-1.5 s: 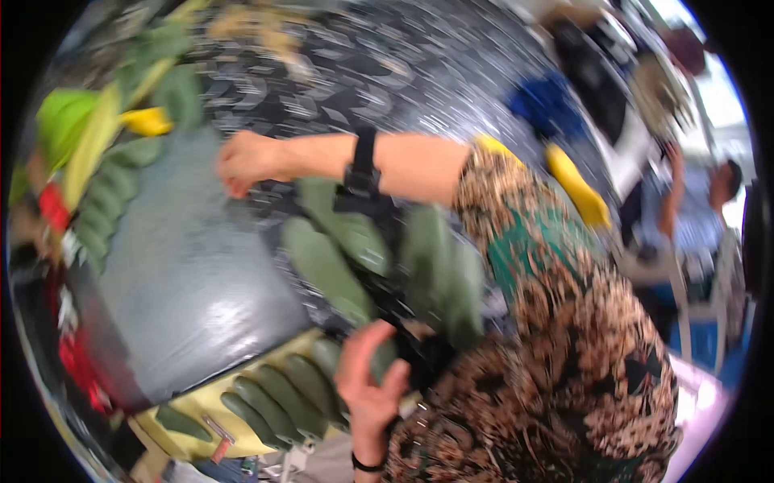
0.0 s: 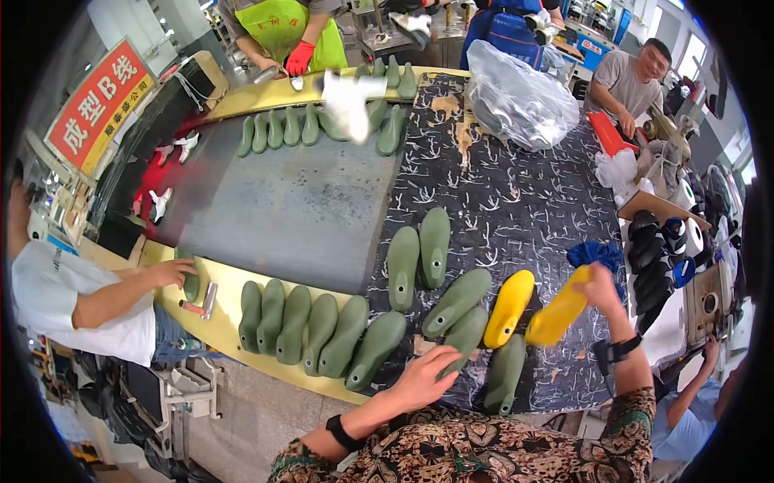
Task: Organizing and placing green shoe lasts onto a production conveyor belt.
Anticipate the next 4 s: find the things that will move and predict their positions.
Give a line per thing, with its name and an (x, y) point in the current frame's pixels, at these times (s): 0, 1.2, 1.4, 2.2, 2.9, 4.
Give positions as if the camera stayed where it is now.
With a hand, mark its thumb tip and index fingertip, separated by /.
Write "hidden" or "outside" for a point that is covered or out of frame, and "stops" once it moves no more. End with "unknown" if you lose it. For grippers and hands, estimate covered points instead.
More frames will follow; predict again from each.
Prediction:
green shoe last: (250, 314) (250, 314) (250, 314) (250, 314) (251, 308) (216, 312)
green shoe last: (271, 316) (271, 316) (271, 316) (271, 316) (275, 308) (232, 303)
green shoe last: (294, 322) (294, 322) (294, 322) (294, 322) (298, 316) (250, 306)
green shoe last: (319, 332) (319, 332) (319, 332) (319, 332) (319, 332) (287, 315)
green shoe last: (345, 334) (345, 334) (345, 334) (345, 334) (348, 328) (313, 317)
green shoe last: (377, 348) (377, 348) (377, 348) (377, 348) (373, 347) (339, 337)
yellow shoe last: (560, 308) hidden hidden (379, 133) stops
left hand: (457, 375)/(461, 354) (389, 347)/(391, 326) (379, 366)/(378, 352) (277, 340)/(258, 330) (299, 341)/(276, 328) (310, 345)/(293, 335)
right hand: (577, 284)/(584, 275) (456, 198)/(455, 201) (507, 272)/(506, 265) (484, 338)/(481, 311) (387, 357)/(353, 318) (345, 338)/(314, 318)

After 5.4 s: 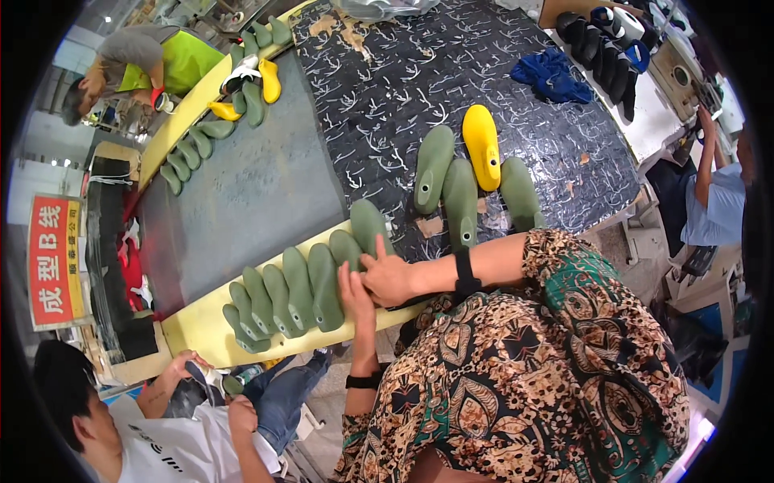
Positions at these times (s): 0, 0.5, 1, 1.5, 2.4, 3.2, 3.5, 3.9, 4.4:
green shoe last: (242, 330) (242, 330) (242, 330) (242, 330) (227, 330) stops
green shoe last: (247, 310) (247, 310) (247, 310) (247, 310) (236, 313) (225, 313) stops
green shoe last: (260, 301) (260, 301) (260, 301) (260, 301) (252, 302) (237, 306) stops
green shoe last: (281, 301) (281, 301) (281, 301) (281, 301) (281, 301) (281, 301) (265, 304) (261, 316) (261, 316)
green shoe last: (299, 287) (299, 287) (299, 287) (299, 287) (299, 287) (299, 287) (281, 290) (264, 290) (264, 290)
green shoe last: (324, 286) (324, 286) (324, 286) (324, 286) (324, 286) (324, 286) (304, 286) (284, 288) (284, 288)
green shoe last: (347, 256) (346, 260) (346, 259) (334, 273) (330, 288) (330, 288) (330, 288) (328, 283) (327, 282)
green shoe last: (373, 233) (370, 239) (366, 247) (353, 261) (347, 278) (347, 278) (347, 278) (347, 278) (350, 266)
green shoe last: (433, 168) (431, 171) (397, 245) (378, 257) stops
green shoe last: (460, 203) (460, 203) (460, 203) (438, 211) (408, 226) stops
left hand: (354, 271)/(351, 259) (383, 268)/(366, 275) (368, 278)/(358, 280) (377, 282)/(358, 288) (260, 316)/(241, 333) (282, 309)/(258, 317) (316, 305)/(284, 311) (335, 307)/(310, 309) (373, 283)/(340, 269)
right hand: (373, 297)/(368, 279) (410, 193)/(421, 180) (409, 235)/(388, 211) (438, 241)/(428, 208) (417, 267)/(399, 236) (415, 266)/(400, 234) (410, 268)/(395, 237) stops

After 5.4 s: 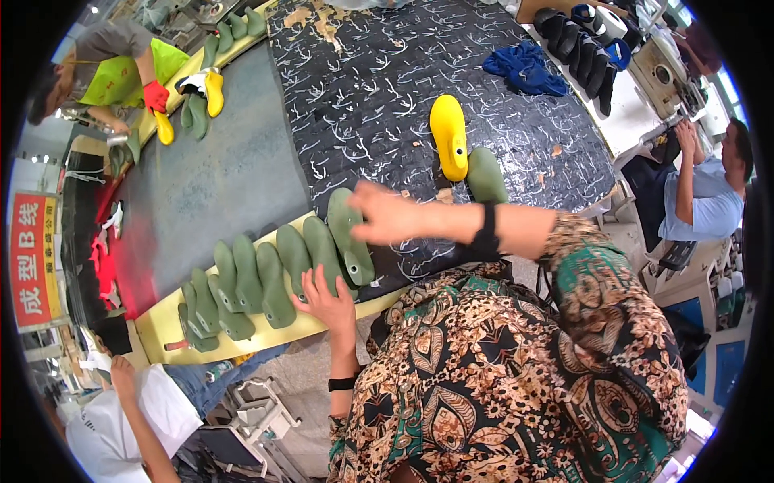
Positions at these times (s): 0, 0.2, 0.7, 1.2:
green shoe last: (350, 235) (350, 235) (342, 229) (339, 224)
green shoe last: (487, 181) (487, 181) (487, 181) (460, 188)
yellow shoe last: (449, 136) (450, 134) (373, 208) (372, 212)
left hand: (338, 278)/(319, 267) (339, 277)/(319, 265) (377, 256)/(354, 237) (370, 242)/(348, 222)
right hand: (359, 233)/(351, 207) (443, 153)/(445, 131) (385, 262)/(364, 231) (454, 214)/(465, 176)

